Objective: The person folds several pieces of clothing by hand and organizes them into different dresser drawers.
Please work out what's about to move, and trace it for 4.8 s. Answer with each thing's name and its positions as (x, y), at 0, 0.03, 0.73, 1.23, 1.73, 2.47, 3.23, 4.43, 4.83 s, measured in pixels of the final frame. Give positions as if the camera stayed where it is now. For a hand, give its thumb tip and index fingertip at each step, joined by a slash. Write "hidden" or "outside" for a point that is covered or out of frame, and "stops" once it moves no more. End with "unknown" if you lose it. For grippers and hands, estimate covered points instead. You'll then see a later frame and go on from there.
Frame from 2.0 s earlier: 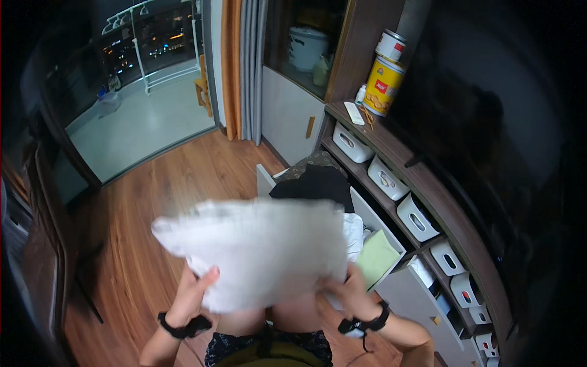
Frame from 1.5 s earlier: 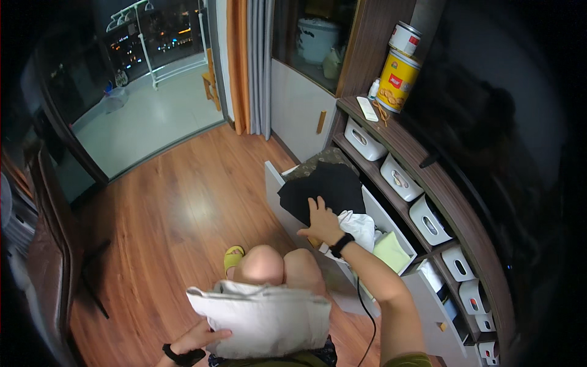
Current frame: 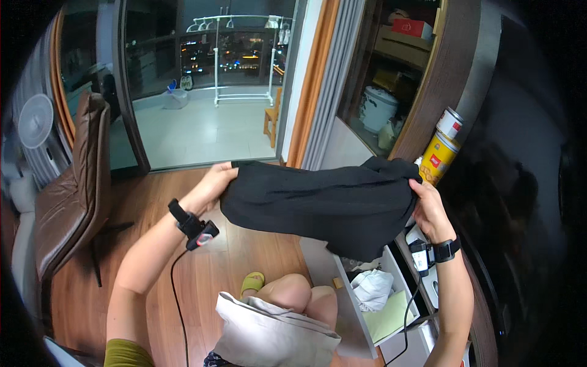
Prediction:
folded off-white shorts: (275, 336) (275, 336) (275, 336) (275, 336) (275, 336) (275, 336) (230, 310) (134, 288) (134, 288)
black garment: (321, 204) (316, 202) (216, 184) (196, 161) (157, 191) (293, 309) hidden (321, 209) (302, 193)
left hand: (240, 168)/(248, 169) (235, 166)/(243, 168) (193, 65)/(209, 75) (220, 9)/(236, 27) (50, 70)/(62, 65) (142, 264)/(152, 272) (212, 314)/(216, 299) (289, 296)/(276, 264) (261, 221)/(268, 185)
right hand: (412, 176)/(402, 172) (408, 176)/(399, 172) (307, 281)/(302, 260) (232, 266)/(224, 224) (303, 227)/(298, 214) (395, 289)/(390, 272) unknown

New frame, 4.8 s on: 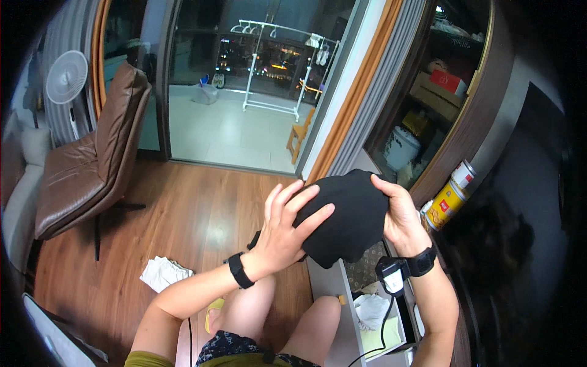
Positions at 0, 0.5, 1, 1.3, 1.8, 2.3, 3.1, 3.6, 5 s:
black garment: (344, 216) (333, 207) (290, 246) (266, 253) (242, 240) (234, 244) (244, 224) (223, 220) (238, 216)
left hand: (307, 234)/(331, 206) (300, 185)/(317, 174) (313, 183)/(311, 178) (308, 198)/(305, 195) (260, 200)/(269, 182) (249, 214)/(268, 197) (210, 171)/(209, 155) (228, 131)/(227, 135) (190, 164)/(182, 153)
right hand: (374, 174)/(360, 176) (374, 164)/(356, 161) (320, 200)/(316, 176) (300, 233)/(291, 196) (283, 213)/(284, 187) (257, 252)/(247, 228) (340, 213)/(342, 208) (349, 209)/(350, 217) (337, 200)/(339, 189)

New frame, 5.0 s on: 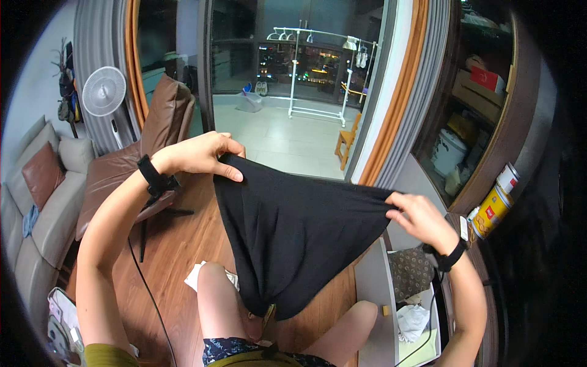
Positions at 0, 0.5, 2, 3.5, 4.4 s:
black garment: (292, 229) (319, 225) (324, 252) (325, 269) (302, 308)
left hand: (243, 178)/(234, 166) (250, 147)/(240, 138) (288, 202)/(293, 201) (379, 203)/(364, 185) (334, 264)/(326, 235)
right hand: (390, 213)/(391, 201) (416, 210)/(423, 201) (393, 228)/(385, 226) (380, 225)/(378, 206) (379, 225)/(380, 216)

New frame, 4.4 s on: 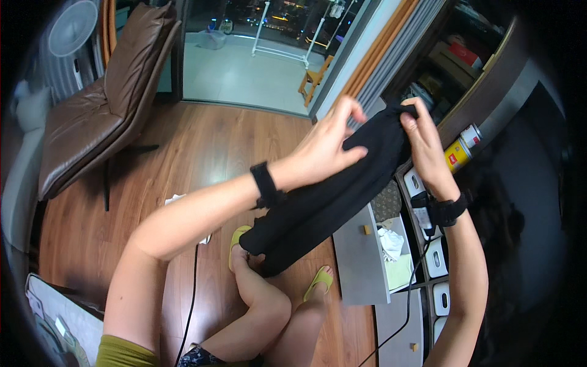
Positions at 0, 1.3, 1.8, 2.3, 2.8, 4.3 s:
black garment: (330, 197) (310, 309) (316, 322) (288, 256) (294, 191) (272, 155)
left hand: (363, 147)/(361, 118) (262, 335)/(277, 324) outside/(265, 361) (241, 220)/(247, 230) (258, 134)/(252, 136) (237, 172)/(238, 165)
right hand: (404, 113)/(400, 109) (456, 343)/(460, 321) (378, 300)/(357, 300) (343, 275)/(333, 257) (352, 178)/(356, 167) (312, 166)/(305, 156)

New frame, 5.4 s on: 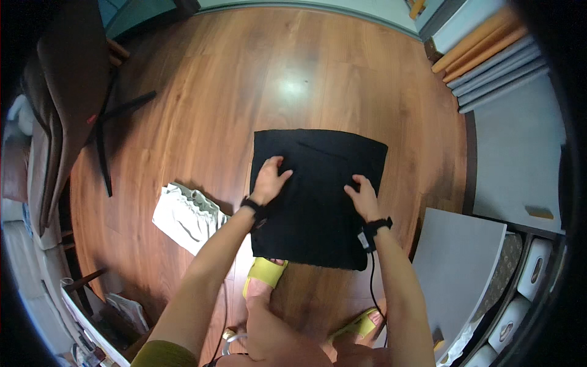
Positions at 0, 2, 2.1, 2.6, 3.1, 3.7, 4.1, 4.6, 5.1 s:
black garment: (316, 197) (312, 230) (313, 237) (314, 206) (337, 222) stops
brown patterned garment: (504, 266) (504, 266) (504, 266) (504, 266) (504, 266) (504, 266) (493, 277) (489, 268) (495, 274)
left hand: (290, 170)/(281, 156) (251, 272)/(247, 277) (250, 267)/(246, 274) (265, 211)/(245, 194) (267, 215)/(260, 193) (274, 254)/(271, 234) (303, 282)/(305, 268) (326, 295)/(330, 283) (316, 285)/(317, 272)
right hand: (348, 185)/(354, 175) (363, 283)/(365, 285) (367, 279)/(369, 280) (371, 221)/(376, 217) (413, 298)/(425, 280) (478, 295)/(471, 297) (493, 286)/(485, 286) (484, 287)/(485, 290) (490, 236)/(488, 224)

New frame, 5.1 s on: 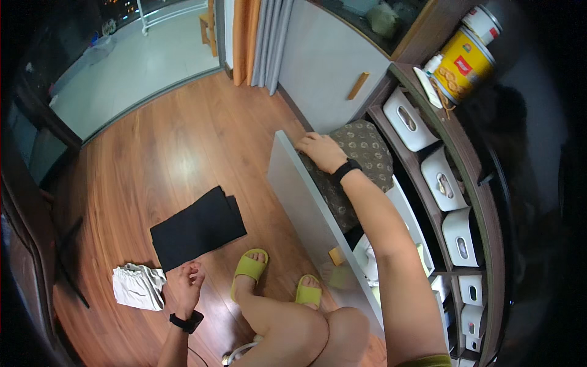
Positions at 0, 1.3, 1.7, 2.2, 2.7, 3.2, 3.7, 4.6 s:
brown patterned garment: (353, 165) (361, 184) (374, 196) (225, 238) (168, 208) (188, 227) stops
folded khaki garment: hidden (338, 177) (338, 177) (338, 177) (338, 177) (338, 177) (341, 175) (365, 186)
left hand: (200, 272)/(196, 264) (345, 186)/(334, 165) (374, 171)/(374, 149) (127, 241)/(124, 219) (131, 252)/(129, 245) (181, 282)/(178, 273) (195, 264)/(195, 255) (315, 190)/(340, 152)
right hand: (307, 149)/(297, 144) (391, 167)/(381, 149) (434, 188)/(434, 170) (316, 226)/(311, 198) (211, 215)/(205, 213) (360, 185)/(367, 174) (357, 184)/(371, 173) (364, 198)/(361, 183)

